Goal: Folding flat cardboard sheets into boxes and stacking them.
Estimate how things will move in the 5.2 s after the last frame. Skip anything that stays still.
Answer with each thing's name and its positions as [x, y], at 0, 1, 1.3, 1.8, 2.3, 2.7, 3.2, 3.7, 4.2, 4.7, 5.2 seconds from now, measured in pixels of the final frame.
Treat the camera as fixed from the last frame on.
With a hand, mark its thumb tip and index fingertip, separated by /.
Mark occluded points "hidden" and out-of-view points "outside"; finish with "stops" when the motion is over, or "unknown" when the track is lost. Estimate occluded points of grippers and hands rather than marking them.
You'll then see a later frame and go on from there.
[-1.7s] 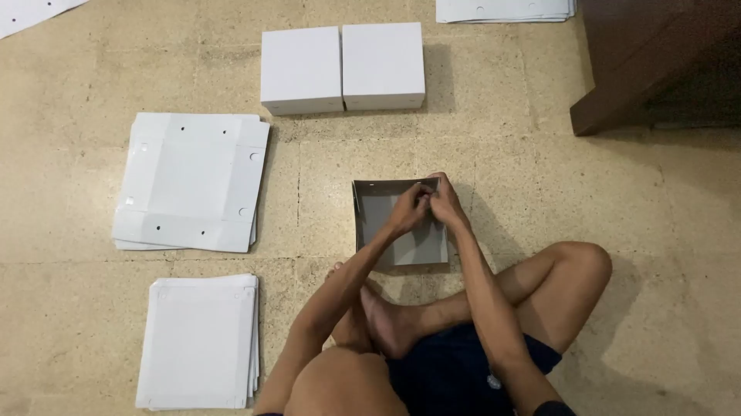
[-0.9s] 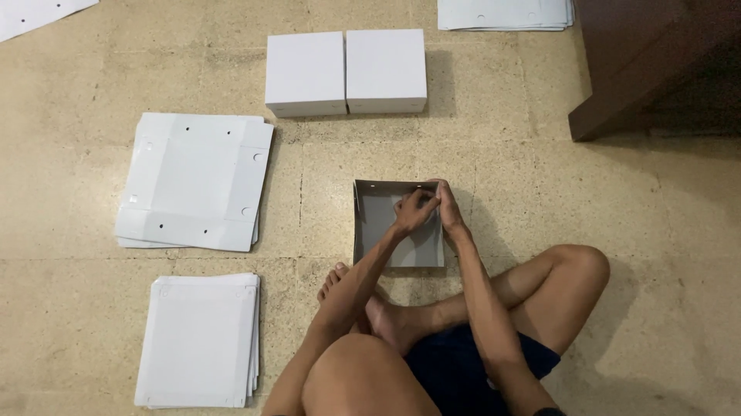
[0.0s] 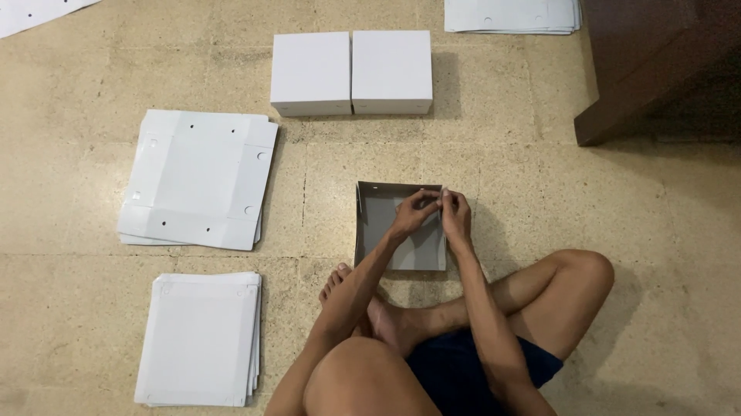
right hand: [448, 188]/[445, 192] [452, 197]/[447, 204] [450, 197]/[445, 203] [449, 198]/[445, 205] [450, 198]/[446, 206] [447, 196]/[444, 204] stops

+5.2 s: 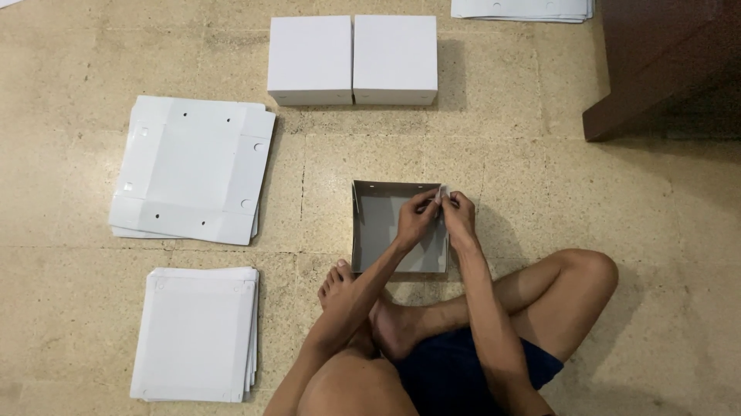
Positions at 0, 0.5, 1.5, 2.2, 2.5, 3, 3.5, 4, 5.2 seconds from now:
left hand: [440, 198]/[440, 189] [434, 191]/[434, 194] [411, 205]/[413, 203] [358, 192]/[362, 172] [361, 190]/[366, 176] [359, 187]/[366, 175] [360, 195]/[365, 176] stops
right hand: [444, 195]/[441, 203] [438, 193]/[438, 198] [438, 194]/[434, 201] [440, 193]/[441, 188] stops

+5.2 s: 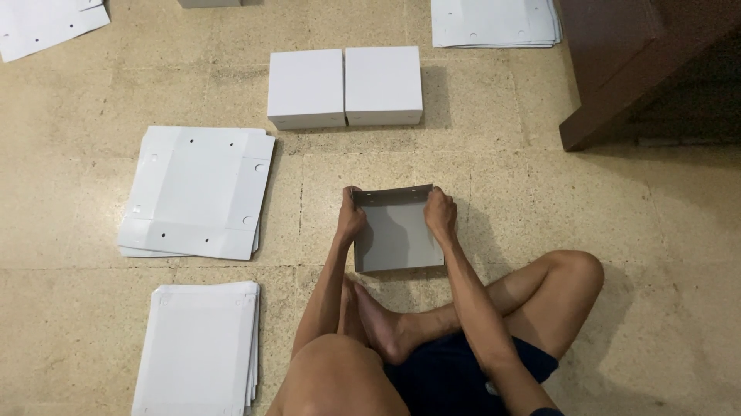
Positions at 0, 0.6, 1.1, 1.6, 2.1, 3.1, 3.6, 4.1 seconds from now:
open cardboard box with grey interior: [396, 230] [397, 229] [397, 230] [396, 231] [375, 217] [386, 213] [383, 217] [383, 222]
left hand: [354, 206]/[359, 190] [354, 207]/[359, 190] [355, 207]/[360, 190] [358, 207]/[362, 190] [372, 170]/[373, 169] [434, 234]/[436, 226] [371, 229]/[363, 207] [348, 255]/[342, 262]
right hand: [433, 196]/[433, 195] [433, 196]/[433, 196] [434, 197]/[434, 196] [427, 206]/[431, 181] [417, 226]/[426, 214] [441, 230]/[440, 227] [426, 241]/[425, 241] [426, 237]/[429, 258]

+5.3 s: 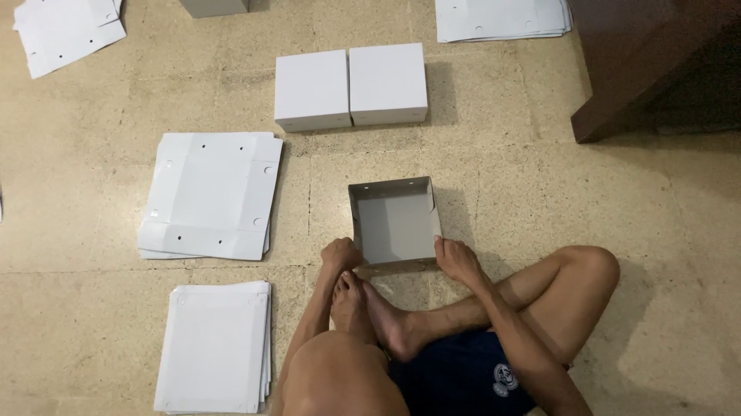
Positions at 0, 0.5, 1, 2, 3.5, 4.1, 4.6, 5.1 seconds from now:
left hand: [358, 253]/[350, 255] [356, 258]/[349, 264] [359, 256]/[348, 256] [361, 258]/[352, 265] [354, 259]/[351, 270] [359, 252]/[353, 266] [353, 262]/[349, 269] [358, 257]/[351, 274]

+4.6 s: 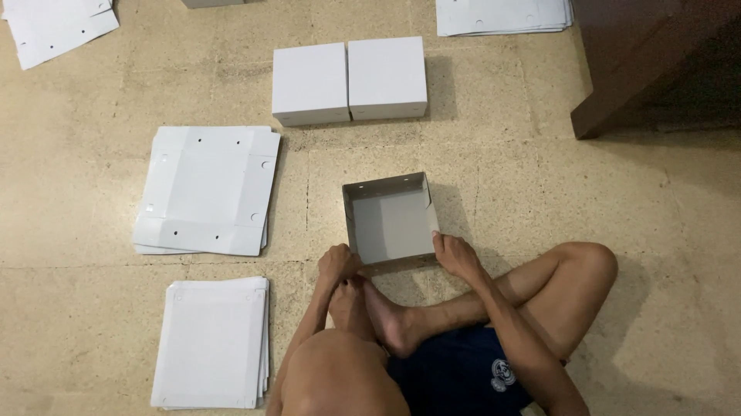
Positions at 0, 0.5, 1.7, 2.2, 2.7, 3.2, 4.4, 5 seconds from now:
left hand: [351, 258]/[348, 266] [356, 254]/[350, 270] [356, 240]/[351, 263] [245, 99]/[250, 122] [324, 186]/[328, 192] [428, 248]/[429, 228] stops
right hand: [436, 235]/[440, 257] [435, 237]/[439, 256] [435, 234]/[439, 256] [435, 234]/[437, 255] [433, 234]/[438, 254] [429, 228]/[433, 255] [459, 196]/[463, 204] [433, 227]/[428, 227]

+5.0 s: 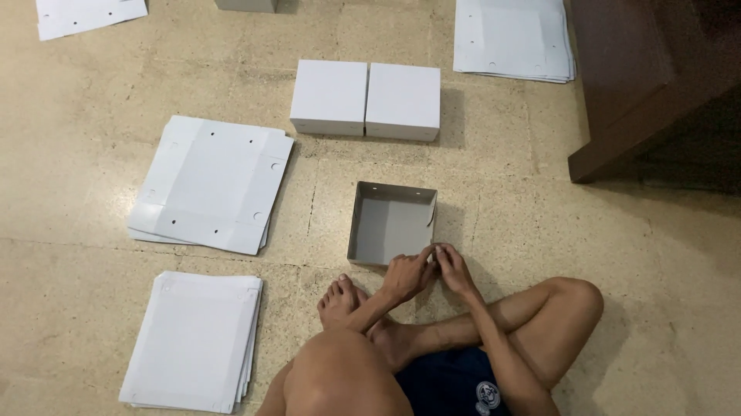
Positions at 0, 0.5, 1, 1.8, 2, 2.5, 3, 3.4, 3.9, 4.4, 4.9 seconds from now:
open cardboard box with grey interior: [393, 226] [394, 226] [392, 225] [394, 226] [393, 225] [395, 227] [395, 229] [396, 229] [395, 231] [401, 246] [401, 246]
left hand: [430, 265]/[436, 247] [430, 270]/[430, 259] [427, 268]/[426, 265] [429, 268]/[429, 262] [428, 264]/[428, 258] [432, 271]/[434, 266] [429, 264]/[430, 257] [427, 265]/[430, 260] [387, 233]/[379, 218] [357, 274]/[352, 278] [357, 271]/[353, 276]
right hand: [437, 246]/[431, 246] [436, 249]/[430, 252] [436, 258]/[437, 267] [441, 255]/[439, 266] [438, 255]/[435, 266] [439, 258]/[438, 272] [431, 264]/[434, 272] [434, 265]/[437, 273] [433, 265]/[436, 278] [441, 275]/[447, 288] [437, 274]/[448, 281]

